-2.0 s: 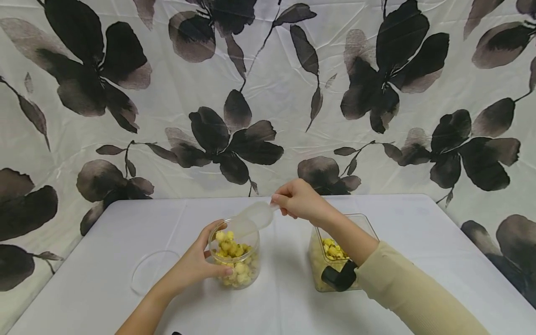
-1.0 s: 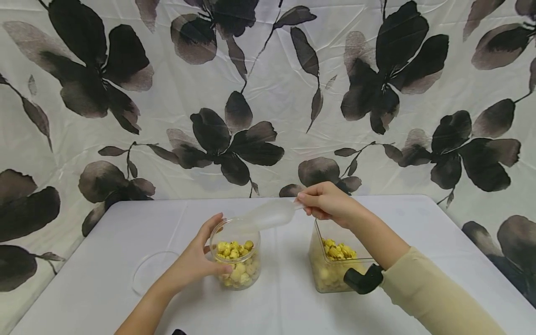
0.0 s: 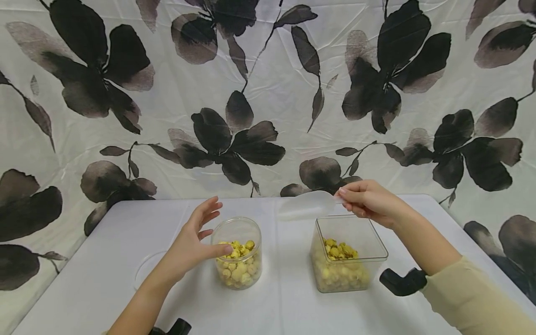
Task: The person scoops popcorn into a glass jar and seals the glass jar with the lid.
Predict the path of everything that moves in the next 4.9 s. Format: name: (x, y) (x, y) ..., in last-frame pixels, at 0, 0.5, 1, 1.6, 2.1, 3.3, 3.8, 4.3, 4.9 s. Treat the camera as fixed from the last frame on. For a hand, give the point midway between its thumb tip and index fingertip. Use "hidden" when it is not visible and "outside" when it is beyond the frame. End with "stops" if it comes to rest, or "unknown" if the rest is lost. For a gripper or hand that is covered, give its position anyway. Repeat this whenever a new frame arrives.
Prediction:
translucent plastic scoop: (310, 206) (334, 203) (359, 204) (365, 215) (356, 232) (354, 242) (349, 246) stops
left hand: (219, 220) (231, 214) (252, 219) (296, 237) (313, 239) (320, 237) stops
right hand: (328, 196) (352, 194) (375, 196) (379, 199) (360, 216) (347, 225) (341, 233) stops

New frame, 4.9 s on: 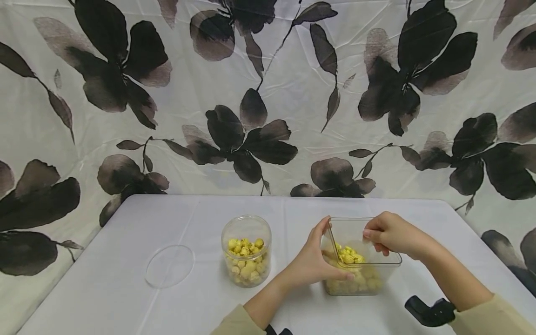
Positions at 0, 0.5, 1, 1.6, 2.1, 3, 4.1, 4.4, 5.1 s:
right hand: (354, 239) (354, 239) (358, 240) (361, 246) (359, 245) (365, 235) (375, 234) (375, 234) (381, 241)

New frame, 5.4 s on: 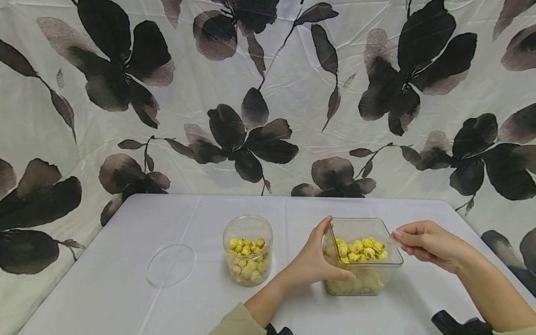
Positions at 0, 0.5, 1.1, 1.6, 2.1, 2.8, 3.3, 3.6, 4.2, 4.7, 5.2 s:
translucent plastic scoop: (367, 249) (368, 245) (367, 242) (365, 240) (363, 237) (367, 241) (369, 239) (370, 237) (371, 236) stops
right hand: (383, 237) (385, 232) (386, 231) (383, 229) (380, 226) (386, 231) (389, 229) (389, 229) (391, 228) (392, 227) (394, 224)

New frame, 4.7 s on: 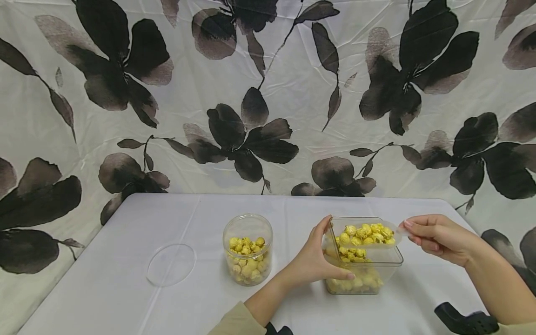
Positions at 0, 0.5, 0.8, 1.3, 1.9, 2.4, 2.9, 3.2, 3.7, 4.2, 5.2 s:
translucent plastic scoop: (372, 236) (372, 233) (373, 231) (373, 226) (372, 222) (366, 217) (351, 213) (339, 210) (317, 211) (290, 217) (267, 219)
left hand: (333, 240) (333, 240) (332, 239) (327, 233) (319, 226) (301, 221) (270, 217) (249, 218) (231, 225) (236, 236) (238, 241)
right hand: (393, 229) (395, 225) (395, 223) (395, 218) (393, 215) (386, 210) (371, 206) (359, 202) (337, 200) (309, 205) (276, 206)

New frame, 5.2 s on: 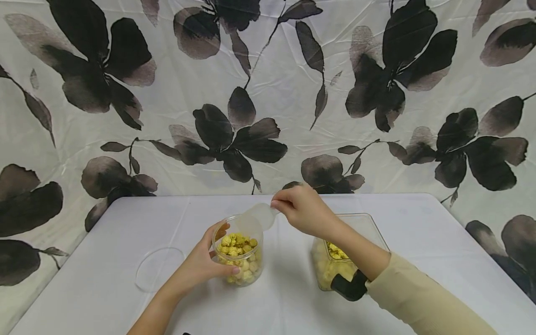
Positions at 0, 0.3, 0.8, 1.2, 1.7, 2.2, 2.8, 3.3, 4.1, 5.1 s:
translucent plastic scoop: (255, 220) (263, 217) (277, 208) (284, 205) (296, 201) (307, 198) (332, 195) (348, 197) (363, 204) (344, 243)
right hand: (265, 206) (276, 204) (294, 197) (302, 198) (314, 196) (326, 193) (351, 192) (368, 193) (381, 195) (337, 239)

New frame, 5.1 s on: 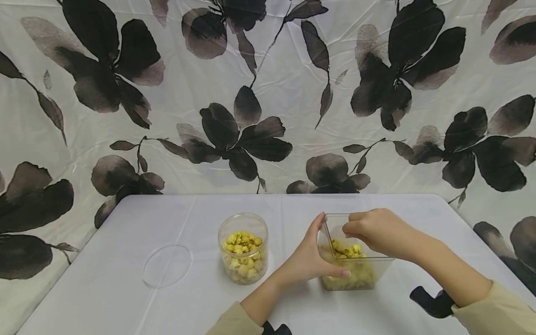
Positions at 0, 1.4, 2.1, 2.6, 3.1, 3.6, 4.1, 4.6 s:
right hand: (342, 238) (354, 238) (355, 242) (353, 238) (355, 236) (352, 241) (339, 241) (359, 235)

